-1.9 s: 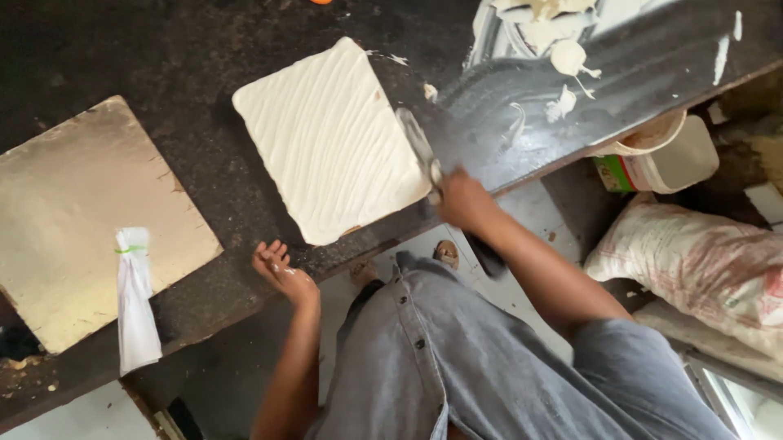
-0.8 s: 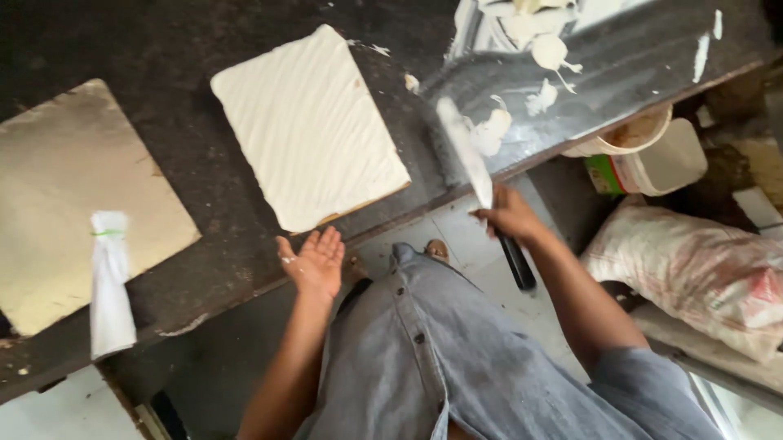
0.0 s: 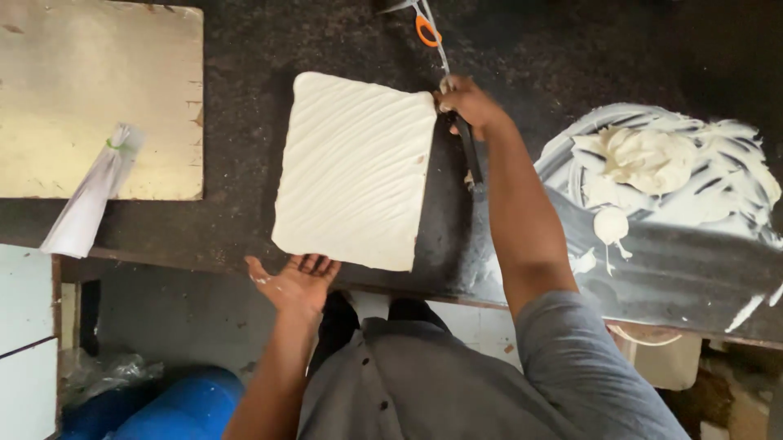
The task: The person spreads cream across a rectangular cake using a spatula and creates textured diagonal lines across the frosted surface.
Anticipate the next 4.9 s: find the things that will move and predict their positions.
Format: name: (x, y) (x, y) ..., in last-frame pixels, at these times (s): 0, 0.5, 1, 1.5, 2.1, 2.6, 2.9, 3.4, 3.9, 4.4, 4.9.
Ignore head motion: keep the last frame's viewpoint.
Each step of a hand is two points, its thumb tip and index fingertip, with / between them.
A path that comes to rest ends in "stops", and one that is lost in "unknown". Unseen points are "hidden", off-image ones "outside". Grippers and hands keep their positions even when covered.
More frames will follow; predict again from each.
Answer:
rectangular white frosted cake: (355, 171) (329, 163) (341, 149) (341, 149) (341, 149) (341, 149) (341, 149) (341, 149) (330, 165) (336, 159) (331, 157)
long metal spatula with black handle: (448, 83) (470, 260) (419, 158) (422, 214) (493, 267) (505, 293) (565, 326) (496, 122) (451, 127) (454, 222) (408, 139)
left hand: (246, 254)/(305, 242) (168, 120)/(230, 127) (188, 176)/(239, 171) (186, 176)/(238, 170) (209, 169)/(257, 166) (208, 222)/(218, 211) (257, 247)/(267, 239) (266, 246)/(281, 239) (227, 216)/(259, 208) (239, 168)/(270, 161) (242, 212)/(277, 209)
right hand: (440, 102)/(442, 94) (449, 265)/(472, 236) (408, 167)/(418, 167) (412, 225)/(423, 222) (486, 292)/(494, 277) (501, 304)/(511, 302) (548, 346)/(552, 332) (487, 124)/(489, 116) (442, 148)/(440, 128) (441, 237)/(454, 220) (397, 150)/(408, 145)

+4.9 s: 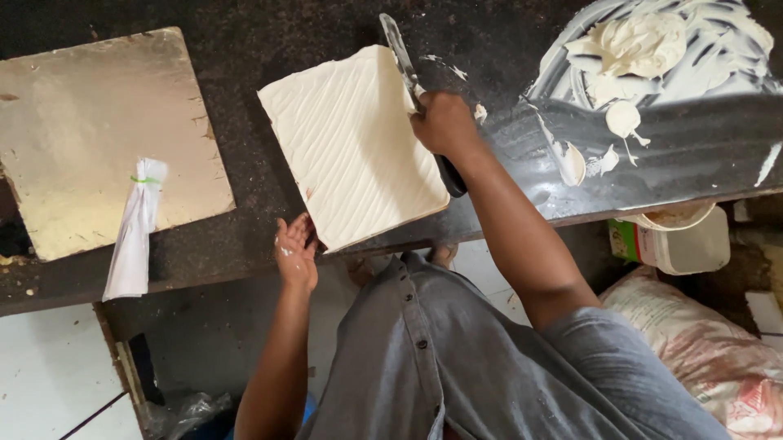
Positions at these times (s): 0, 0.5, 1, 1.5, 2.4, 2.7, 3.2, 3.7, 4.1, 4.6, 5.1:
rectangular white frosted cake: (354, 148) (354, 148) (354, 148) (354, 148) (354, 148) (354, 148) (354, 148) (354, 148) (365, 162) (353, 178) (320, 170)
long metal spatula with black handle: (420, 104) (437, 154) (536, 229) (537, 214) (430, 209) (467, 201) (573, 195) (552, 130) (410, 35) (439, 84) (456, 175)
left hand: (277, 222)/(307, 213) (272, 218)/(303, 209) (272, 209)/(304, 203) (273, 209)/(303, 202) (224, 283)/(265, 255) (239, 297)/(273, 273) (220, 252)/(237, 243) (309, 271)/(335, 264) (369, 273)/(358, 259) (316, 261)/(302, 241) (194, 189)/(236, 182)
right hand: (413, 117)/(421, 110) (433, 172)/(440, 163) (543, 256)/(542, 236) (534, 227)/(528, 233) (461, 214)/(426, 205) (492, 201)/(458, 199) (589, 220)/(590, 214) (538, 147)/(536, 132) (406, 49)/(399, 43) (439, 104)/(431, 100) (451, 206)/(458, 190)

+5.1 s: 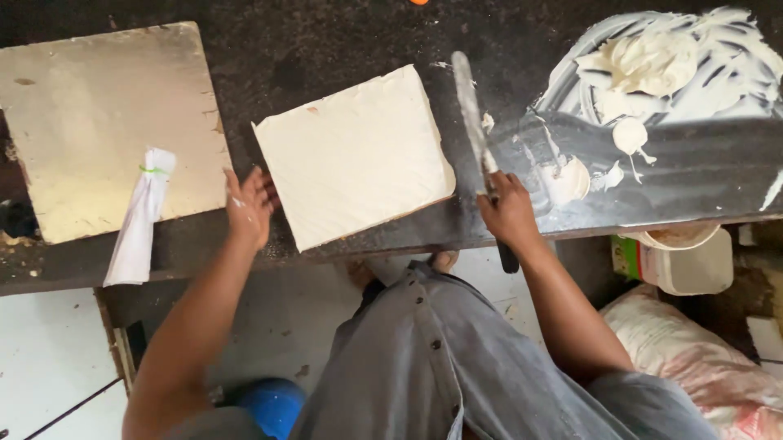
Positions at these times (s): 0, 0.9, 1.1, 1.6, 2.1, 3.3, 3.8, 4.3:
long metal spatula with black handle: (487, 164) (436, 155) (458, 199) (567, 199) (614, 221) (550, 184) (475, 168) (475, 168)
left hand: (230, 174)/(266, 170) (229, 226)/(275, 214) (229, 224)/(275, 214) (245, 210)/(278, 204) (253, 212)/(283, 204) (256, 209)/(282, 197) (291, 232)/(291, 214) (319, 334)/(323, 317)
right hand: (481, 194)/(488, 179) (429, 164)/(439, 157) (452, 215)/(463, 208) (547, 228)/(548, 214) (582, 237)/(605, 219) (547, 202)/(550, 194) (535, 132)/(535, 139) (465, 95)/(464, 44)

